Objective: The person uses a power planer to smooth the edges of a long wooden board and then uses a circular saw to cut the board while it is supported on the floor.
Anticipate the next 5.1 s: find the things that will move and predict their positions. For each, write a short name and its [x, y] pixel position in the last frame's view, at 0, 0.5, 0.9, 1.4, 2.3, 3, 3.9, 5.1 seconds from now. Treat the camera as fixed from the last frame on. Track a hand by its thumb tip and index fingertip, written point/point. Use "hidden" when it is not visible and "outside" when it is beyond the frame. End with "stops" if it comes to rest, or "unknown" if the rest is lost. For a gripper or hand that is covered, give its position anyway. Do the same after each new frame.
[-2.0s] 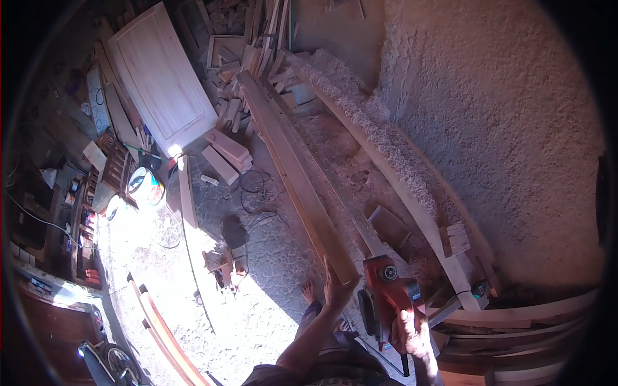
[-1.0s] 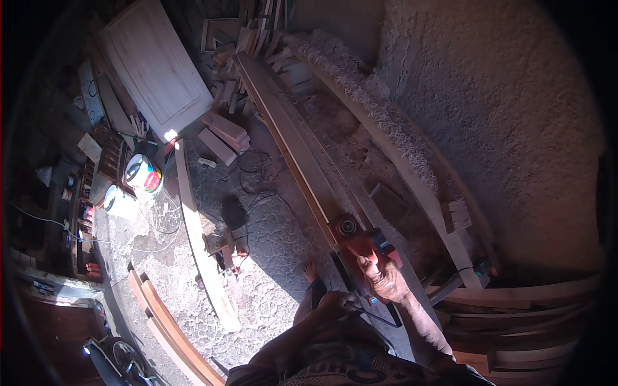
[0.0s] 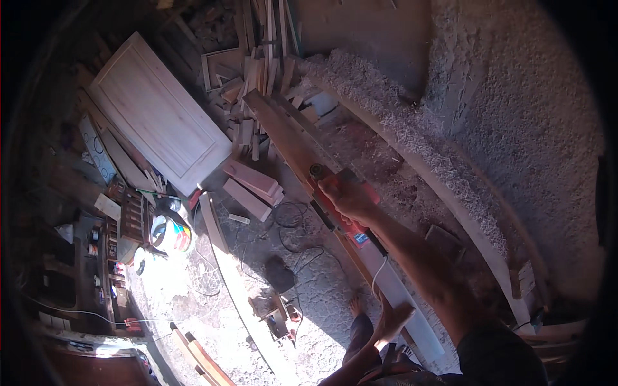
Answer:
red electric hand planer: [338, 201] [318, 176] [421, 321] [380, 268] [296, 150] [331, 285] [481, 370] [465, 382]
long squared wooden beam: [333, 198] [330, 203] [340, 217] [335, 216] [320, 198] [331, 213] [331, 213] [478, 357]
left hand: [412, 309]/[390, 289] [417, 311]/[390, 289] [414, 357]/[408, 326] [405, 326]/[386, 296] [363, 219]/[337, 211] [379, 331]/[373, 325] [434, 333]/[408, 324] outside
right hand: [322, 184]/[325, 192] [298, 151]/[304, 165] [420, 328]/[423, 299] [376, 269]/[381, 250] [278, 134]/[283, 144] [326, 305]/[325, 270] [475, 385]/[472, 377] outside/[457, 379]

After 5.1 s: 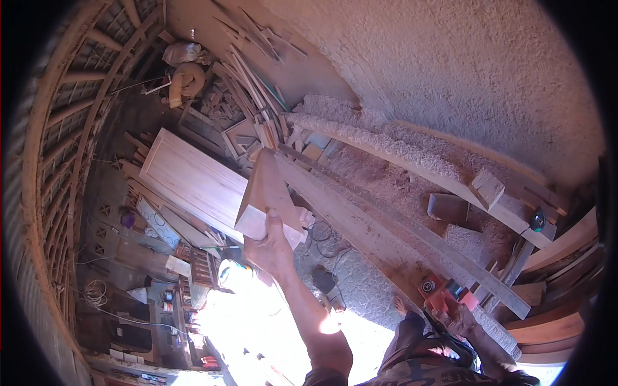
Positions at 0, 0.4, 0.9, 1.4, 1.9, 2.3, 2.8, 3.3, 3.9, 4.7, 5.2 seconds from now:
red electric hand planer: [444, 303] [441, 302] [448, 304] [449, 302] [446, 302] [447, 301] [453, 302] [451, 288] [447, 285] [411, 288] [410, 285]
long squared wooden beam: [265, 188] [255, 192] [248, 199] [250, 194] [249, 197] [284, 211] [334, 228] [328, 222] [331, 217] [369, 210] [369, 210]
left hand: [271, 211]/[259, 213] [275, 210]/[265, 213] [284, 204]/[261, 207] [285, 202]/[260, 204] [280, 209]/[266, 211] [331, 230]/[298, 226] [411, 271]/[377, 265] [402, 257]/[380, 246] [397, 252]/[379, 242] [393, 268]/[367, 277] [390, 264]/[363, 275]
right hand: [434, 314]/[434, 300] [436, 315]/[437, 298] [438, 307]/[442, 290] [439, 305]/[445, 289] [439, 308]/[446, 292] [442, 311]/[450, 294] [457, 309]/[463, 314] [459, 291]/[467, 285] [451, 295]/[460, 283] [401, 298]/[415, 304] [400, 293]/[412, 300]

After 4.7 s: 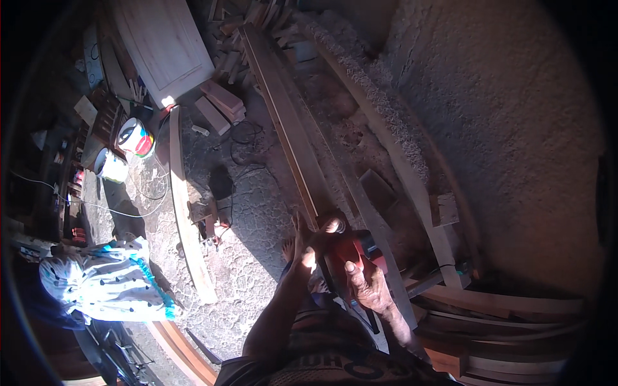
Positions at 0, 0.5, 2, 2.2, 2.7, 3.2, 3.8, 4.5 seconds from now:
red electric hand planer: [350, 256] [350, 252] [314, 178] [309, 164] [296, 133] [288, 113] [280, 89] [268, 66]
left hand: [336, 222]/[294, 213] [336, 216]/[291, 209] [282, 180]/[296, 183] [334, 265]/[336, 260] [283, 232]/[284, 227] [275, 92]/[251, 102] [273, 71]/[245, 84] [263, 52]/[242, 64]
right hand: [348, 266]/[352, 276] [347, 259]/[348, 270] [313, 163]/[313, 174] [305, 147]/[306, 159] [291, 115]/[293, 134] [278, 90]/[281, 105] [268, 68]/[272, 81] [258, 48]/[263, 59]

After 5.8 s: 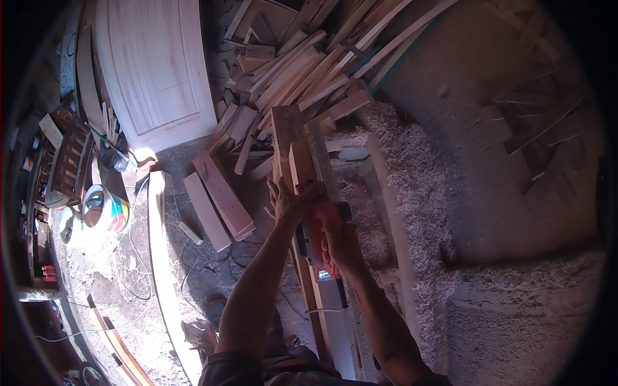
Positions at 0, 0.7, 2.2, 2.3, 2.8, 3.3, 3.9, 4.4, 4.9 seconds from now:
red electric hand planer: [323, 230] [309, 168] outside outside outside outside outside outside outside
long squared wooden beam: [330, 289] [330, 289] [329, 296] [329, 304] [332, 299] stops
left hand: [323, 189]/[279, 176] [310, 125]/[275, 126] outside outside outside outside outside outside outside
right hand: [326, 217]/[322, 232] [313, 138]/[310, 158] outside outside outside outside outside outside outside

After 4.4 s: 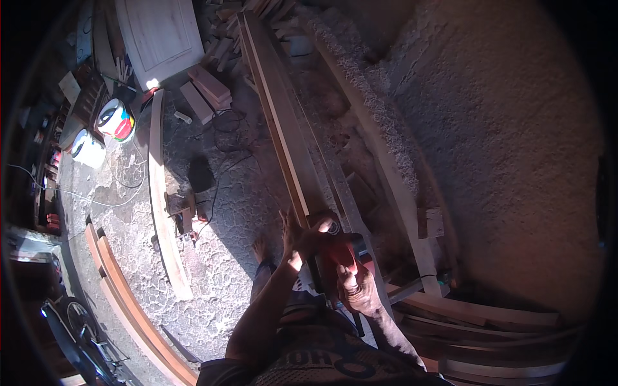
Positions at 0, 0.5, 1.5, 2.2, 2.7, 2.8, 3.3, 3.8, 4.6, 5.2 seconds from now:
red electric hand planer: [341, 256] [334, 230] [310, 170] [292, 127] [285, 105] [285, 108] [281, 89] [273, 71] [266, 51] [261, 39]
left hand: [328, 222]/[301, 205] [319, 195]/[294, 183] [295, 132]/[266, 133] [311, 278]/[317, 272] [259, 101]/[241, 105] [271, 87]/[244, 91] [277, 72]/[246, 81] [269, 55]/[242, 64] [263, 38]/[239, 47] [259, 29]/[236, 39]
right hand: [342, 272]/[337, 273] [335, 240]/[330, 248] [304, 152]/[306, 170] [294, 113]/[298, 135] [288, 94]/[291, 116] [284, 89]/[288, 111] [276, 73]/[278, 90] [268, 56]/[269, 70] [259, 44]/[263, 51] [256, 27]/[259, 37]

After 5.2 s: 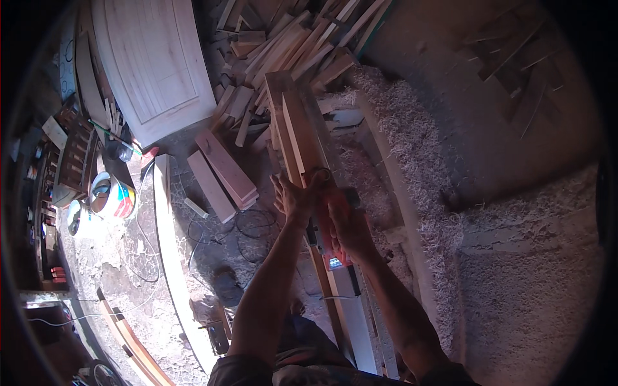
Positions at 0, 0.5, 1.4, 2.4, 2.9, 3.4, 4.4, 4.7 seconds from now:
red electric hand planer: [331, 212] [320, 176] [301, 118] [276, 132] [263, 331] [221, 339] [234, 300] [230, 294]
left hand: [323, 176]/[278, 172] [312, 144]/[272, 143] [298, 92]/[266, 97] [226, 337]/[220, 344] [239, 360]/[238, 358] [291, 358]/[283, 347] [270, 368]/[264, 363] [269, 367]/[267, 363]
right hand: [330, 205]/[328, 211] [316, 163]/[316, 175] [298, 99]/[299, 115] [279, 120]/[281, 140] [255, 308]/[256, 311] [213, 322]/[216, 322] [234, 301]/[234, 299] [231, 297]/[232, 296]

